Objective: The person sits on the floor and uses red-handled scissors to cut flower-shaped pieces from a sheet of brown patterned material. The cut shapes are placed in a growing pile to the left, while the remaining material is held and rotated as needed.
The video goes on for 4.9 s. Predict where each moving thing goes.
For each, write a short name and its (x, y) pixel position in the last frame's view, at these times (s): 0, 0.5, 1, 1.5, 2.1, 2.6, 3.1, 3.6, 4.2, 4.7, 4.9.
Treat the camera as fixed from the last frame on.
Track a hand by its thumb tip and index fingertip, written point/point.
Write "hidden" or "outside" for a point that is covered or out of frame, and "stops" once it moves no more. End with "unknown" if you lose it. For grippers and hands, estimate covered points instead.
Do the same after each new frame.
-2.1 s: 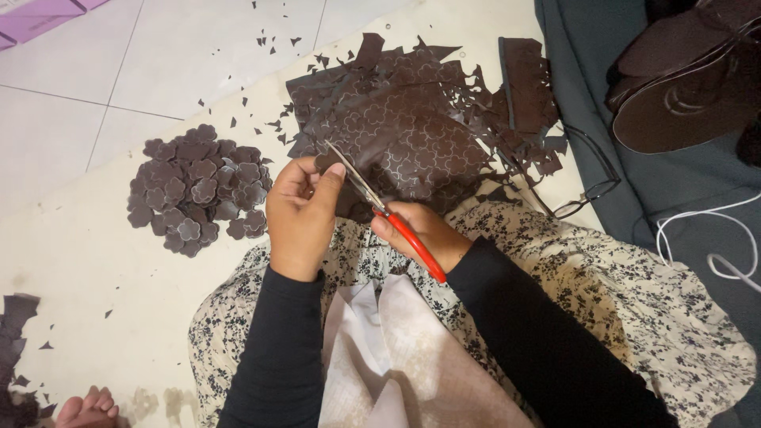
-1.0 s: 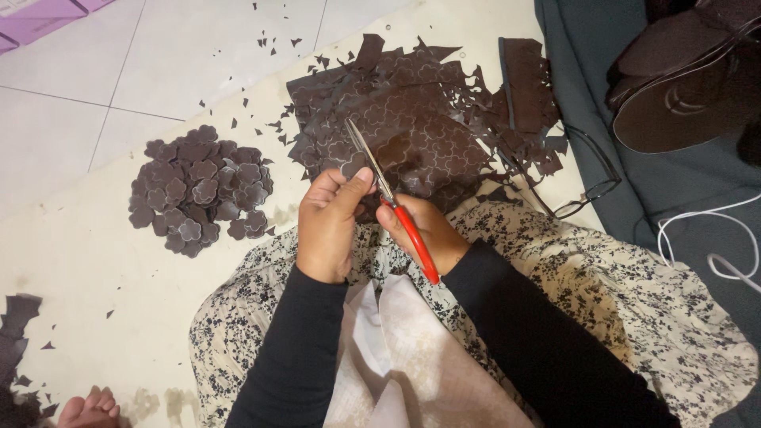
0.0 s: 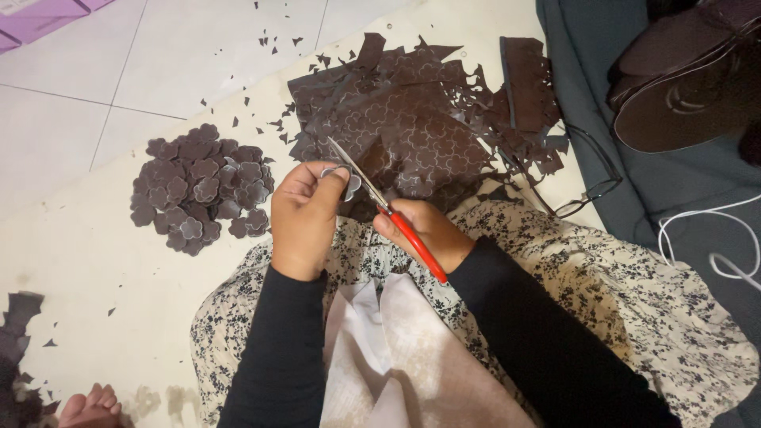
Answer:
red-handled scissors: (385, 208) (389, 206) (425, 175) (422, 177) (406, 186) (389, 212) stops
brown flower-patterned sheet: (404, 143) (407, 143) (388, 149) stops
brown flower cutout: (342, 182) (333, 181) (250, 156) stops
left hand: (342, 174)/(344, 173) (330, 172)/(334, 171) (267, 163)/(258, 151) (367, 201)/(355, 177) (364, 176)/(364, 174) (329, 178)/(326, 173) (344, 174)/(343, 176) (341, 172)/(339, 173) stops
right hand: (375, 221)/(393, 237) (377, 216)/(398, 238) (414, 165)/(419, 202) (405, 160)/(412, 199) (375, 198)/(395, 213) (376, 227)/(397, 240) (371, 219)/(392, 234) (369, 225)/(385, 233) (374, 210)/(393, 233) (371, 211)/(396, 232) (371, 212)/(400, 234)

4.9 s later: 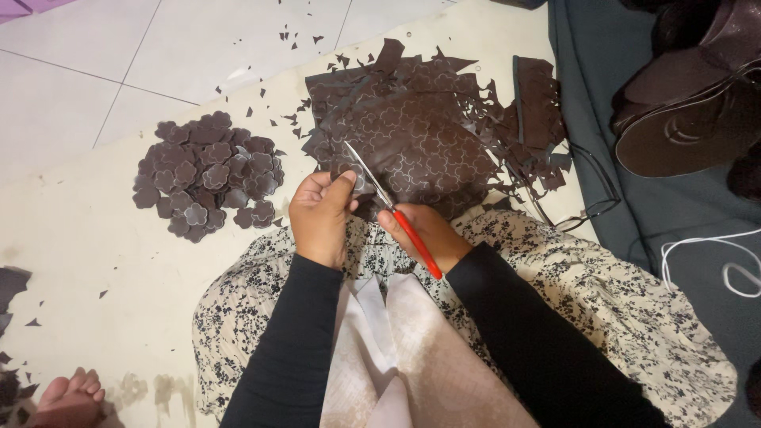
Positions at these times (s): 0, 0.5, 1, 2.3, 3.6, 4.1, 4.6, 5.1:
left hand: (350, 172)/(346, 176) (355, 180)/(343, 167) (343, 176)/(332, 162) (342, 183)/(329, 167) (347, 186)/(332, 172) (343, 183)/(336, 178) (344, 184)/(339, 182) (354, 181)/(347, 186)
right hand: (378, 213)/(403, 237) (381, 214)/(400, 236) (376, 220)/(397, 238) (377, 225)/(399, 244) (374, 235)/(391, 246) (378, 228)/(396, 245) (382, 224)/(397, 243) (380, 217)/(394, 239)

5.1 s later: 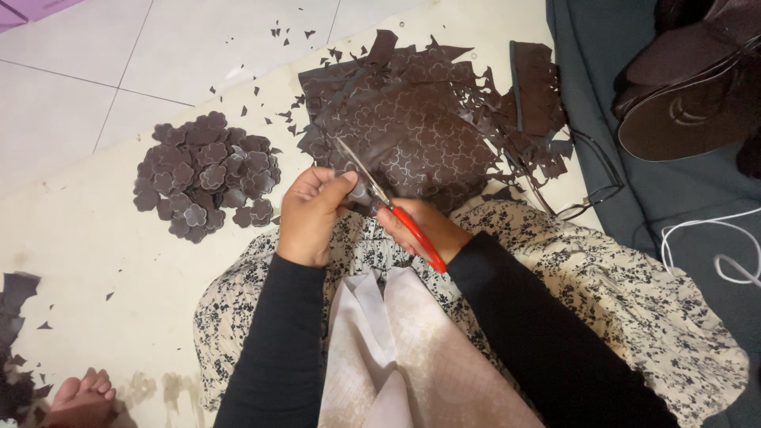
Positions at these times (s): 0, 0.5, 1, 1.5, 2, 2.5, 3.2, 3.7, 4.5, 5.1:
red-handled scissors: (390, 206) (396, 195) (424, 178) (405, 185) (406, 180) (382, 205) (377, 209) (379, 209) (381, 216) (381, 218)
left hand: (351, 176)/(345, 182) (356, 172)/(352, 177) (371, 193)/(364, 166) (394, 209)/(379, 171) (366, 181)/(368, 185) (344, 171)/(343, 171) (338, 181)/(341, 182) (337, 184)/(340, 183) (328, 186)/(333, 183) (329, 185)/(335, 181)
right hand: (378, 211)/(393, 233) (384, 197)/(395, 225) (398, 184)/(407, 206) (385, 204)/(390, 211) (389, 200)/(391, 208) (366, 231)/(378, 230) (369, 219)/(378, 235) (370, 217)/(381, 237) (368, 230)/(391, 243) (369, 234)/(390, 243)

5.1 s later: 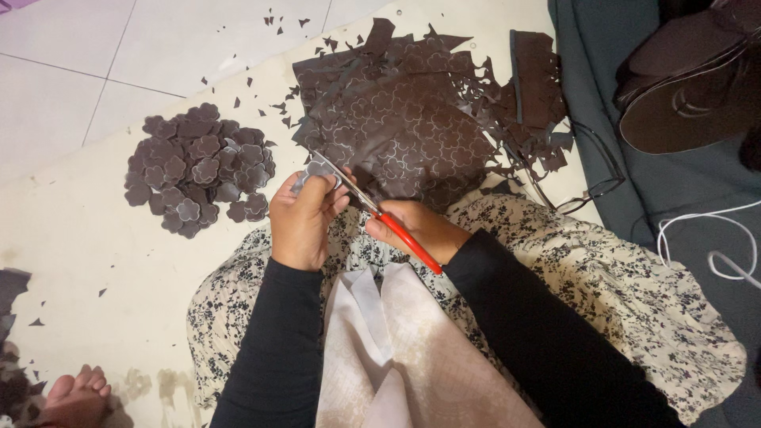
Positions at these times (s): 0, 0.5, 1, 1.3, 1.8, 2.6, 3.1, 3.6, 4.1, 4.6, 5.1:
left hand: (325, 179)/(331, 175) (322, 179)/(329, 172) (324, 177)/(331, 173) (336, 180)/(337, 174) (335, 178)/(334, 171) stops
right hand: (366, 228)/(387, 238) (367, 225)/(393, 240) (368, 226)/(392, 237) (372, 217)/(386, 236) (376, 214)/(390, 235) (372, 213)/(388, 234) (371, 217)/(387, 236) (370, 217)/(383, 236) (370, 213)/(383, 234) (365, 219)/(383, 234) (365, 221)/(383, 235)

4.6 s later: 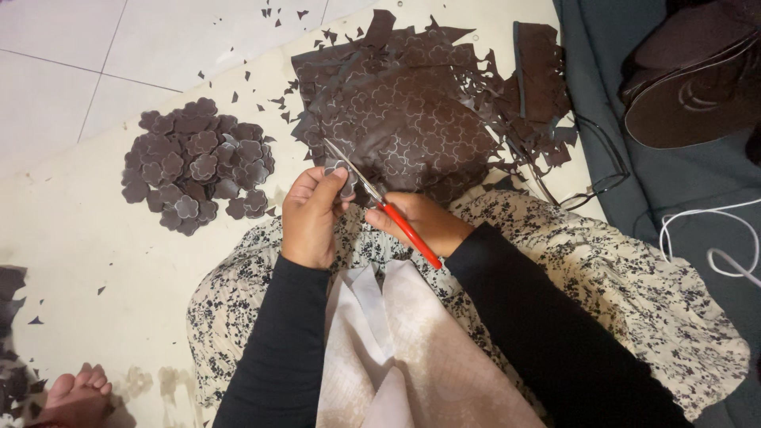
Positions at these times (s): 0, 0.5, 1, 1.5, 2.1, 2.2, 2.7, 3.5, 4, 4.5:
right hand: (366, 216)/(384, 230) (366, 218)/(384, 232) (365, 220)/(384, 232) (364, 222)/(385, 230) (364, 221)/(389, 230) (364, 221)/(389, 230) (365, 221)/(390, 230) (367, 222)/(396, 229) stops

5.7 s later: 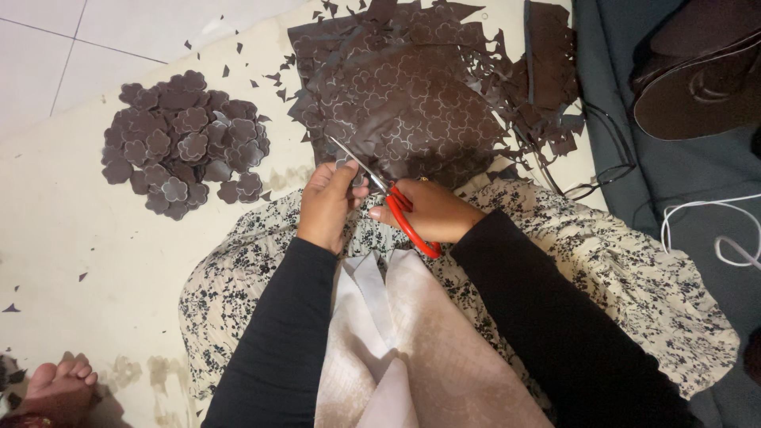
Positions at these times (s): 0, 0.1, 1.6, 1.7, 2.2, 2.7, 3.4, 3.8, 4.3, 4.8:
left hand: (356, 153)/(358, 162) (357, 152)/(359, 162) (360, 150)/(365, 164) (362, 151)/(365, 164) (362, 150)/(366, 164) (342, 145)/(347, 155) (313, 143)/(319, 148) (331, 149)/(325, 145) (331, 155)/(320, 164) (338, 159)/(327, 167)
right hand: (372, 213)/(397, 217) (373, 215)/(403, 218) (372, 212)/(401, 216) (376, 216)/(405, 218) (374, 215)/(402, 213) (372, 208)/(393, 208) (353, 208)/(359, 205) (359, 206)/(362, 206) (363, 201)/(357, 210) (368, 195)/(366, 209)

